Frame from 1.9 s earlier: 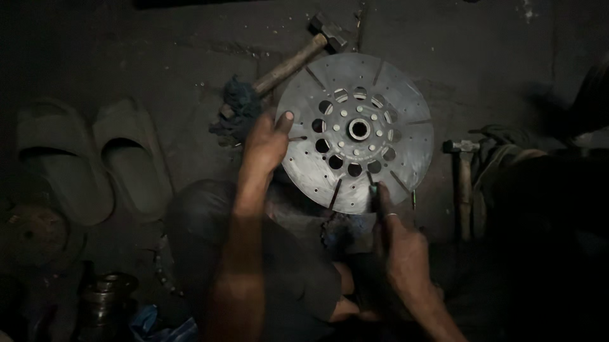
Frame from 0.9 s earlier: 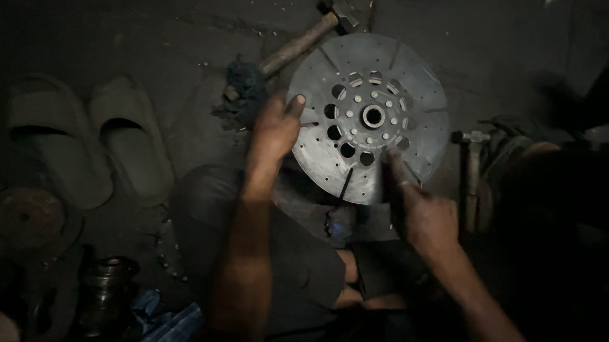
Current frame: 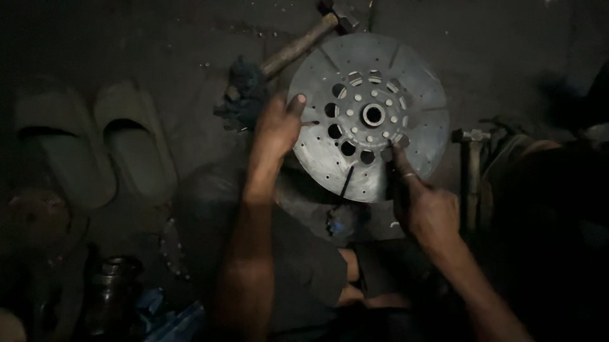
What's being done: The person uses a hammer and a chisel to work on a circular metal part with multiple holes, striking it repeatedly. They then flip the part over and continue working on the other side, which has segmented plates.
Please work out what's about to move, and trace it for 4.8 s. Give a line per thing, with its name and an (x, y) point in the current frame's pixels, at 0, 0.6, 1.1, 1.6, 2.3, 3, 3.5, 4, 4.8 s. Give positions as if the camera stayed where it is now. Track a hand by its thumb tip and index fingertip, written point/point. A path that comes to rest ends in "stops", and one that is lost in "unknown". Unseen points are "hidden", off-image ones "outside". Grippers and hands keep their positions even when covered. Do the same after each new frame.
round perforated metal clutch plate: (371, 117) (369, 118) (368, 118) (371, 118) (371, 117) (374, 116) (376, 116) (377, 115) (344, 139)
green-handled scraping blade: (394, 169) (382, 174) (383, 173) (388, 162) (390, 159) (391, 158) (395, 161) (391, 166) hidden
right hand: (401, 197)/(398, 156) (409, 202)/(393, 163) (396, 191)/(389, 164) (390, 183)/(392, 142) (396, 183)/(391, 141) (396, 179)/(397, 144) (400, 171)/(394, 139) (399, 178)/(392, 145) (453, 152)/(454, 119)

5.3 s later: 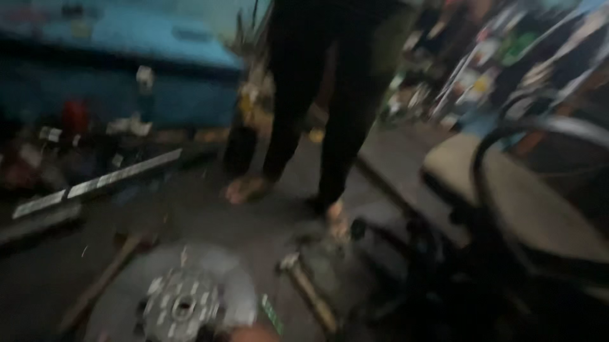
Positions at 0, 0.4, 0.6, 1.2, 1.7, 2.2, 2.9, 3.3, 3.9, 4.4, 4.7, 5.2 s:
round perforated metal clutch plate: (178, 308) (236, 276) (238, 272) (228, 265) (244, 270) (229, 265) (235, 266) (237, 263) (240, 260) (245, 260) (245, 264) (239, 259)
green-handled scraping blade: hidden (265, 313) (264, 309) (252, 312) (280, 317) (265, 310) (275, 310) (274, 304) (277, 312) (282, 325) (288, 333) (280, 324)
left hand: (172, 282)/(166, 288) (171, 279)/(170, 275) (173, 287)/(177, 290) (180, 309)/(184, 302) (192, 311)/(180, 305) (83, 326)/outside (163, 255)/(160, 251) (170, 258)/(180, 251) (171, 260)/(180, 258) (174, 255)/(175, 252) (176, 255)/(175, 245) (173, 255)/(177, 243)
right hand: (276, 285)/(265, 262) (267, 313)/(258, 288) (270, 318)/(259, 292) (268, 326)/(255, 300) (293, 324)/(276, 304) (285, 318)/(275, 308) (301, 319)/(286, 304) (305, 313)/(295, 304) (310, 326)/(298, 315) (308, 324)/(295, 312) (317, 332)/(300, 317) (314, 332)/(297, 318)

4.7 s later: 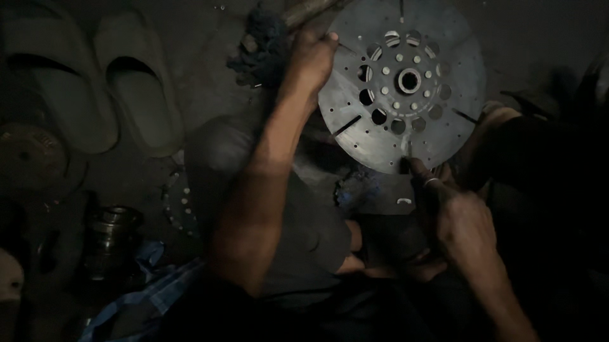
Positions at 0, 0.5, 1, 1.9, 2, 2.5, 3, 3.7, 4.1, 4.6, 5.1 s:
round perforated metal clutch plate: (405, 84) (401, 73) (405, 77) (401, 79) (401, 76) (399, 74) (397, 67) (396, 73) (397, 69) (395, 68) (392, 65)
green-handled scraping blade: (413, 181) (412, 169) (415, 183) (415, 185) (414, 173) (430, 174) (416, 165) (410, 176) (416, 166) (412, 159) (409, 157)
left hand: (335, 30)/(336, 17) (331, 29)/(339, 16) (331, 28)/(331, 11) (329, 32)/(334, 31) (331, 32)/(337, 31) (319, 95)/(324, 82) (343, 123)/(343, 110) (344, 126)/(342, 110) (344, 126)/(341, 111) (346, 131)/(344, 115) (350, 138)/(347, 122)
right hand: (450, 199)/(435, 174) (448, 198)/(434, 174) (453, 205)/(438, 182) (451, 198)/(435, 176) (452, 195)/(435, 173) (445, 193)/(436, 166) (444, 184)/(429, 166) (448, 195)/(430, 165) (440, 202)/(431, 186) (432, 189)/(422, 171) (429, 190)/(422, 179)

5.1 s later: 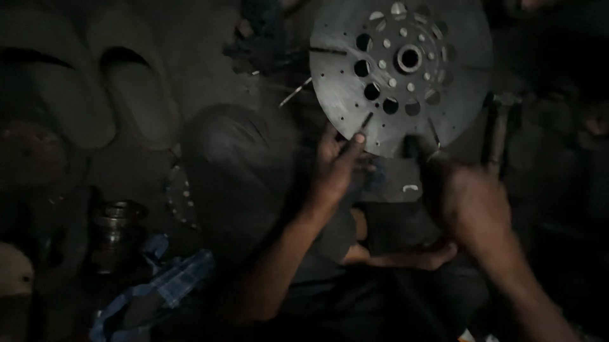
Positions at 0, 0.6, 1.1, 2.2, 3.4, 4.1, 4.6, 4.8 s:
round perforated metal clutch plate: (405, 63) (406, 68) (407, 64) (451, 20) (441, 24) (402, 38) (402, 41) (405, 36)
green-handled scraping blade: (421, 159) (404, 178) (407, 175) (469, 215) (441, 178) (441, 144) (438, 147) (457, 135)
left hand: (359, 140)/(357, 122) (367, 138)/(360, 110) (367, 139)/(362, 112) (400, 11)/(390, 2) (399, 87)/(411, 48) (436, 60)/outside (437, 42)/(447, 5) (436, 39)/(445, 6)
right hand: (441, 194)/(434, 182) (438, 196)/(430, 179) (446, 191)/(436, 177) (477, 201)/(465, 206) (444, 185)/(440, 168) (467, 171)/(456, 136) (474, 173)/(467, 152) (478, 174)/(475, 165)

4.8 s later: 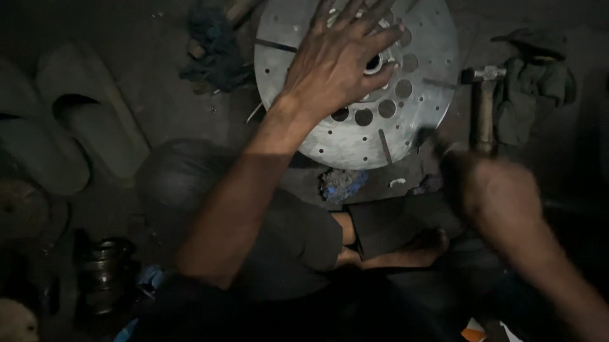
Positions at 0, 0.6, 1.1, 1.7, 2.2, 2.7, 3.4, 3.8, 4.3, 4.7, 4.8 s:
green-handled scraping blade: (437, 153) (414, 165) (415, 165) (431, 149) (426, 152) (419, 153) (433, 143) (412, 161) (405, 167) (421, 155) (405, 169)
left hand: (393, 70)/(397, 33) (395, 68)/(396, 27) (395, 71)/(395, 32) (397, 68)/(399, 30) (398, 70)/(402, 30) (396, 74)/(398, 36) (395, 82)/(402, 45) (390, 86)/(402, 50) stops
right hand: (465, 192)/(461, 182) (464, 189)/(463, 184) (463, 181)/(452, 164) (479, 166)/(479, 161) (476, 163)/(474, 154) (469, 167)/(471, 161) (444, 165)/(442, 143) (440, 206)/(424, 159) (436, 195)/(420, 163) (435, 200)/(416, 151) (437, 196)/(410, 150)

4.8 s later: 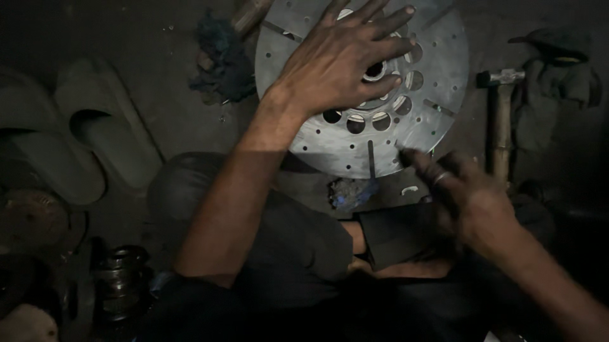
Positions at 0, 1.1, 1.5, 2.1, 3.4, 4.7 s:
green-handled scraping blade: (413, 166) (397, 151) (403, 133) (398, 130) (382, 134) (380, 136)
left hand: (400, 85)/(410, 45) (402, 57)/(405, 43) (404, 55)/(407, 41) (405, 53)/(407, 39) (404, 49)/(406, 30) (401, 46)/(402, 28)
right hand: (446, 193)/(418, 147) (418, 165)/(398, 123) (418, 162)/(404, 114) (410, 164)/(399, 116) (397, 159)/(393, 103) (393, 155)/(392, 103)

